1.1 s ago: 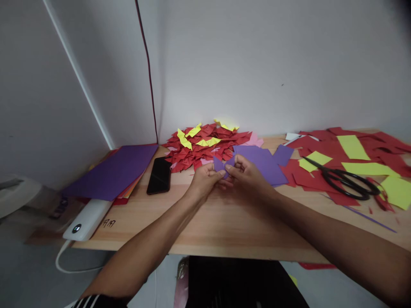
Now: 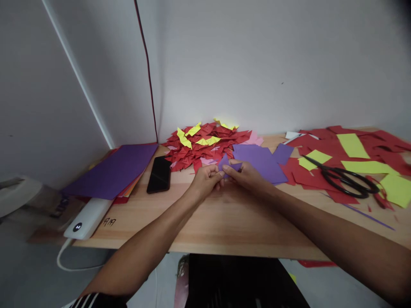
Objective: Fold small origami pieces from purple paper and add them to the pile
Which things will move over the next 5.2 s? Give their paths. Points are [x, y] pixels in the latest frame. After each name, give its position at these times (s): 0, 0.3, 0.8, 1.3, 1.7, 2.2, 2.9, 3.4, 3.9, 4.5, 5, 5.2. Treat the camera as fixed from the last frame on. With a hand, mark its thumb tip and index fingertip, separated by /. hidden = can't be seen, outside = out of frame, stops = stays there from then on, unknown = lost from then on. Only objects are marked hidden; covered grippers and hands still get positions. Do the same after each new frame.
small folded purple paper: [228, 165] [231, 166] [232, 166] [230, 174] [232, 179] [232, 180] [233, 183] [231, 184] [232, 178] [233, 176] [232, 182] [231, 185]
left hand: [229, 173]/[221, 179] [225, 177]/[224, 179] [225, 175]/[224, 181] [222, 173]/[216, 182] [226, 178]/[218, 186] [223, 179]/[221, 185] [227, 180]/[220, 188] [225, 177]/[219, 184] [225, 175]/[219, 184] [227, 175]/[221, 183] [228, 177]/[220, 186] [229, 178]/[220, 187]
right hand: [223, 167]/[228, 177] [222, 170]/[222, 173] [224, 168]/[224, 169] [229, 159]/[229, 169] [225, 173]/[228, 180] [225, 179]/[235, 183] [225, 183]/[235, 187] [223, 177]/[239, 182] [224, 183]/[237, 185] [224, 184]/[230, 189] [224, 179]/[234, 184] [224, 176]/[236, 183]

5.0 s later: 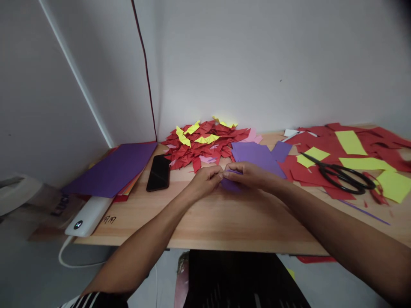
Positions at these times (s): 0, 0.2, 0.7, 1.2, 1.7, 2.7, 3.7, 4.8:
small folded purple paper: [230, 180] [229, 183] [225, 172] [225, 169] [225, 161] stops
left hand: [227, 174]/[219, 184] [227, 175]/[218, 184] [223, 166]/[213, 176] [221, 165]/[214, 176] [223, 167]/[221, 174] [221, 167]/[217, 176] [227, 177]/[224, 180] [225, 173]/[222, 179]
right hand: [223, 176]/[233, 181] [223, 173]/[234, 180] [229, 160]/[224, 164] [225, 167]/[220, 167] [226, 167]/[227, 170] [223, 169]/[221, 170] [227, 170]/[229, 173] [226, 168]/[227, 172]

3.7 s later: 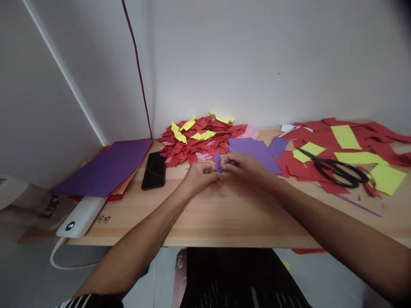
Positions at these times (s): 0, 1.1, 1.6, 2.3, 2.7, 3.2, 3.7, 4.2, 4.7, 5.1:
left hand: [223, 174]/[221, 177] [222, 169]/[219, 176] [225, 171]/[220, 179] [226, 169]/[218, 178] [224, 166]/[220, 170] [224, 168]/[218, 174] [212, 163]/[212, 153] [218, 167]/[220, 161] [219, 169]/[223, 167] [219, 170]/[220, 171]

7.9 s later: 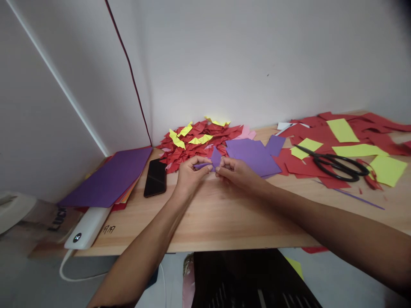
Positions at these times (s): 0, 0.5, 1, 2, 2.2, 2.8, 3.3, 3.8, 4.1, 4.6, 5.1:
left hand: [214, 167]/[211, 164] [214, 168]/[208, 162] [215, 167]/[213, 163] [215, 169]/[207, 164] [216, 167]/[206, 161] [219, 166]/[211, 173] [219, 164]/[211, 173] [217, 162]/[214, 171] [217, 165]/[211, 169] [217, 166]/[215, 171] [220, 169]/[217, 170]

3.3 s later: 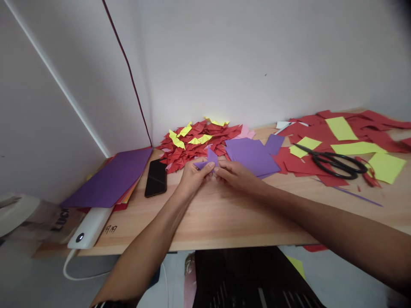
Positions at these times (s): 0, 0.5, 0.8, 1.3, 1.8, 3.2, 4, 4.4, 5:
small folded purple paper: [210, 160] [210, 158] [209, 160] [212, 161] [215, 165] [220, 169] stops
left hand: [218, 164]/[210, 173] [216, 162]/[214, 171] [216, 165]/[210, 169] [216, 166]/[214, 171] [219, 169]/[216, 170] [223, 177]/[217, 181] [221, 173]/[216, 180] [223, 173]/[218, 181] [223, 170]/[219, 179]
right hand: [216, 171]/[219, 179] [216, 168]/[217, 179] [215, 170]/[219, 179] [214, 170]/[217, 181] [213, 172]/[222, 176] [214, 172]/[224, 178] [215, 168]/[230, 179] [217, 165]/[233, 177] [216, 163]/[231, 172]

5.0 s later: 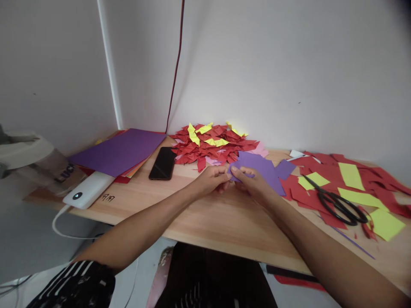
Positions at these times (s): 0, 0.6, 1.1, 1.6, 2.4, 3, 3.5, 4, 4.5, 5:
small folded purple paper: [234, 174] [234, 174] [235, 172] [236, 174] [233, 167] [230, 165] [231, 173] [229, 169] stops
left hand: [237, 176]/[228, 183] [232, 178]/[225, 185] [234, 178]/[229, 185] [235, 181]/[228, 187] [236, 176]/[228, 183] [231, 170]/[227, 168] [227, 169]/[226, 172] [229, 168]/[224, 169] [226, 168]/[228, 168] [227, 169]/[227, 165]
right hand: [232, 167]/[241, 180] [229, 172]/[234, 183] [231, 169]/[236, 183] [231, 172]/[235, 185] [234, 165]/[240, 176] [231, 169]/[239, 174] [231, 173]/[235, 171] [230, 172]/[231, 165] [232, 169]/[232, 169] [233, 168]/[231, 164]

